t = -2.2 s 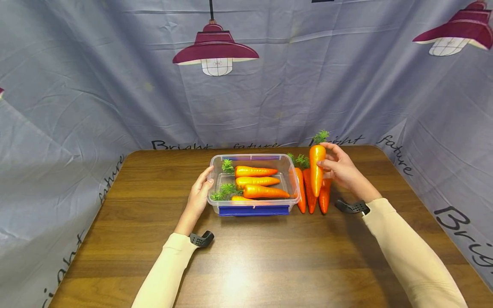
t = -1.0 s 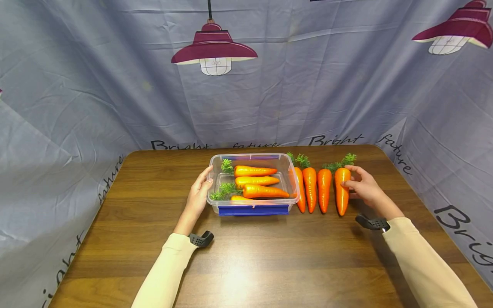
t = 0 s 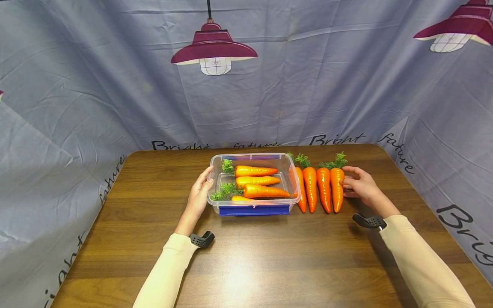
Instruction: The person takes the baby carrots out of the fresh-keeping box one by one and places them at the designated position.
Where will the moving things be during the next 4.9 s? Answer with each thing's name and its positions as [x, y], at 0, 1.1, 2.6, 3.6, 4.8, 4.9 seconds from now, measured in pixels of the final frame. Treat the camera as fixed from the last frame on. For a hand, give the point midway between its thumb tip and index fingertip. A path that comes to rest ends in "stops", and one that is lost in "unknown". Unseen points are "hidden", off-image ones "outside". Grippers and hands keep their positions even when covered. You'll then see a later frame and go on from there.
orange carrot with green top: [264, 192] [264, 192] [259, 191] [259, 191] [308, 161] [317, 161]
right hand: [347, 175] [331, 156] [259, 191] [257, 190] [312, 143] [321, 145]

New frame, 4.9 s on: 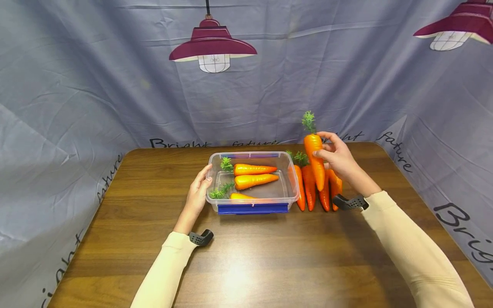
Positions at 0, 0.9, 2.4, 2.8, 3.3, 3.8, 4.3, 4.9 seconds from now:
orange carrot with green top: [316, 160] [354, 182] [351, 186] stops
right hand: [320, 143] [363, 168] [362, 173] [364, 170] [351, 152] [279, 155] [244, 187] [241, 197]

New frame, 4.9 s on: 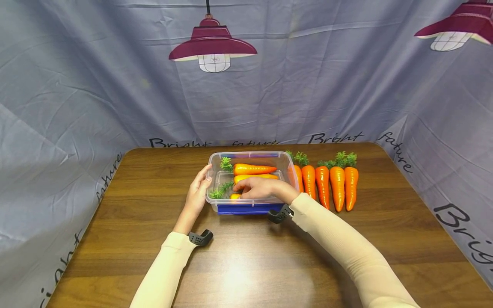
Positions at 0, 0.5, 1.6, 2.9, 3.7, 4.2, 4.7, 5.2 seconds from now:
orange carrot with green top: [246, 198] [246, 197] [272, 172] [365, 177] [367, 188] stops
right hand: [241, 197] [240, 197] [266, 159] [371, 161] [373, 175] [375, 176] [377, 174] [361, 152]

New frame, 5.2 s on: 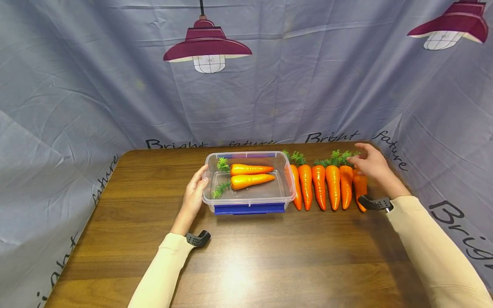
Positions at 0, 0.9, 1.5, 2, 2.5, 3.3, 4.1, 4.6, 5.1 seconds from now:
orange carrot with green top: [250, 181] [250, 181] [245, 184] [245, 186] [245, 187] [285, 158] [336, 213] [338, 227] [339, 230]
right hand: [357, 151] [256, 160] [244, 179] [243, 185] [242, 186] [289, 141] [339, 193] [340, 209] [344, 211]

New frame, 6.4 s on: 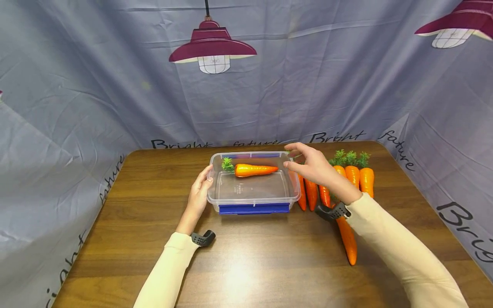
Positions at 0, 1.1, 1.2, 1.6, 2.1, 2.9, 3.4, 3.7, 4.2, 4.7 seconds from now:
orange carrot with green top: [254, 170] [249, 172] [249, 173] [253, 176] [253, 176] [320, 166] [360, 201] [365, 222] [365, 230] [366, 240]
right hand: [290, 156] [245, 166] [246, 169] [248, 174] [246, 172] [319, 150] [362, 184] [367, 204] [368, 213] [370, 214]

